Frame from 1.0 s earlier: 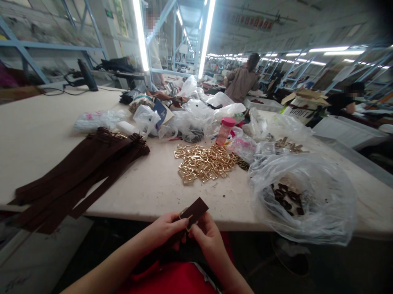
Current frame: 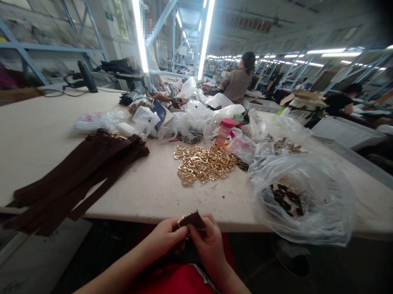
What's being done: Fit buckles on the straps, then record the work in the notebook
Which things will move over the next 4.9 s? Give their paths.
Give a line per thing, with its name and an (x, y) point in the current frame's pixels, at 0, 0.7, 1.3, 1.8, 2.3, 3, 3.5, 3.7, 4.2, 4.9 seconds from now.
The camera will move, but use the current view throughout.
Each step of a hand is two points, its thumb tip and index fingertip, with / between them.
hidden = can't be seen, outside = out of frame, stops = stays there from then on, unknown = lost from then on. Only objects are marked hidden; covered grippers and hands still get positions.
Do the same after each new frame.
brown strap: (192, 221) (197, 207) (207, 214) hidden hidden (198, 199) (198, 205) (195, 212) (198, 222) (197, 230)
gold metal buckle: (183, 225) (187, 210) (200, 216) hidden hidden (194, 207) (191, 208) (193, 214) (195, 222) (202, 219)
small brown keeper loop: hidden hidden hidden hidden (291, 186) (208, 197) (202, 201) (199, 204) (192, 220) hidden
left hand: (192, 229)/(188, 237) (197, 214)/(192, 220) (202, 214)/(201, 211) unknown
right hand: (192, 225)/(190, 223) (193, 210)/(193, 207) (219, 216)/(215, 211) (285, 195)/(289, 197) (285, 189)/(293, 194) (211, 197)/(209, 199) (207, 199)/(201, 194) (202, 203)/(199, 199) (200, 215)/(200, 208) (199, 222)/(195, 225)

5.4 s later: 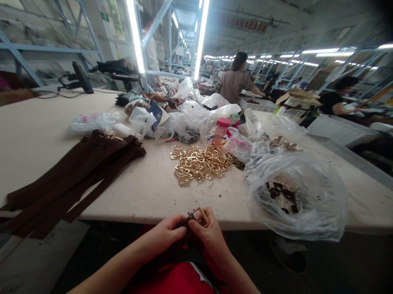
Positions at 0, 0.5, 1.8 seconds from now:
brown strap: (189, 226) (188, 230) (184, 237)
gold metal buckle: (201, 216) (200, 221) (201, 228)
left hand: (190, 230)/(193, 229) (192, 235)/(194, 231) (177, 242)/(178, 252)
right hand: (191, 221)/(196, 220) (190, 223)/(187, 222) (193, 224)/(185, 221)

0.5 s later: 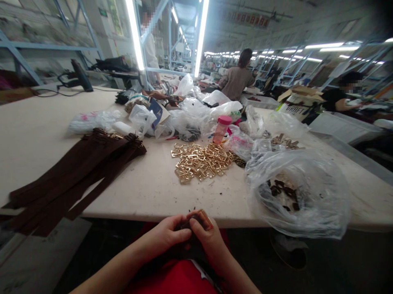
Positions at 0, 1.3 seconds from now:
left hand: (194, 232)/(196, 229) (178, 239)/(180, 249)

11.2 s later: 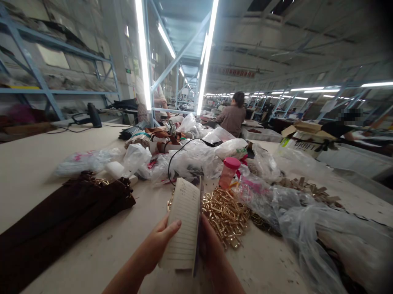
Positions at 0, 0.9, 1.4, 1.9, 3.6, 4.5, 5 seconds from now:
left hand: (182, 219)/(183, 211) (184, 218)/(186, 211) (182, 214)/(186, 209) (175, 215)/(181, 209) (172, 208)/(174, 201) (171, 209)/(175, 203) (168, 221)/(177, 209)
right hand: (203, 214)/(192, 208) (202, 215)/(201, 206) (182, 236)/(195, 207) (206, 208)/(199, 209) unknown

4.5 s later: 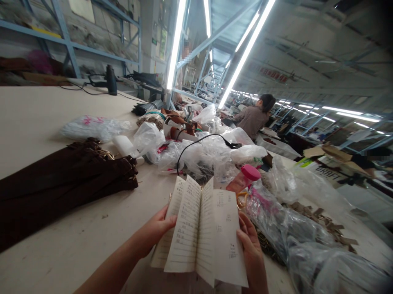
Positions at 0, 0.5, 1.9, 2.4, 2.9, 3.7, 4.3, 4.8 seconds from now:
blue-covered notebook: (200, 230) (194, 242) (187, 248) (185, 251) (186, 250) (193, 250) stops
left hand: (184, 214)/(185, 203) (181, 231)/(189, 213) (168, 221)/(171, 195) (169, 222)/(179, 207) (166, 215)/(175, 224) (173, 217)/(175, 224) stops
right hand: (240, 228)/(239, 217) (207, 240)/(221, 216) unknown

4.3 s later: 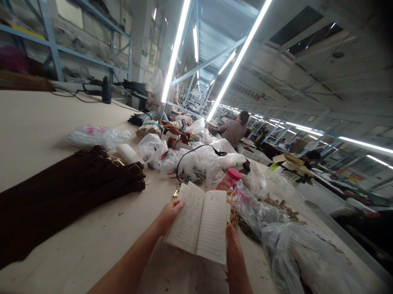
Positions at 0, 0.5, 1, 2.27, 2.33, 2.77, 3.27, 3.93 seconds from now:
blue-covered notebook: (200, 223) (200, 223) (202, 223) (200, 227) (200, 228) (203, 227) (207, 227) (207, 230)
left hand: (187, 202)/(187, 209) (187, 202)/(188, 208) (188, 199)/(192, 207) (188, 203)/(189, 208) (188, 203)/(189, 208) (189, 203)/(190, 208) (194, 204)/(194, 209) (194, 206)/(193, 211)
right hand: (229, 225)/(220, 220) (229, 225)/(220, 220) (231, 225)/(223, 220) (233, 233)/(229, 230) (234, 233)/(230, 230) (237, 235)/(228, 230) (240, 234)/(227, 232) (240, 235)/(225, 233)

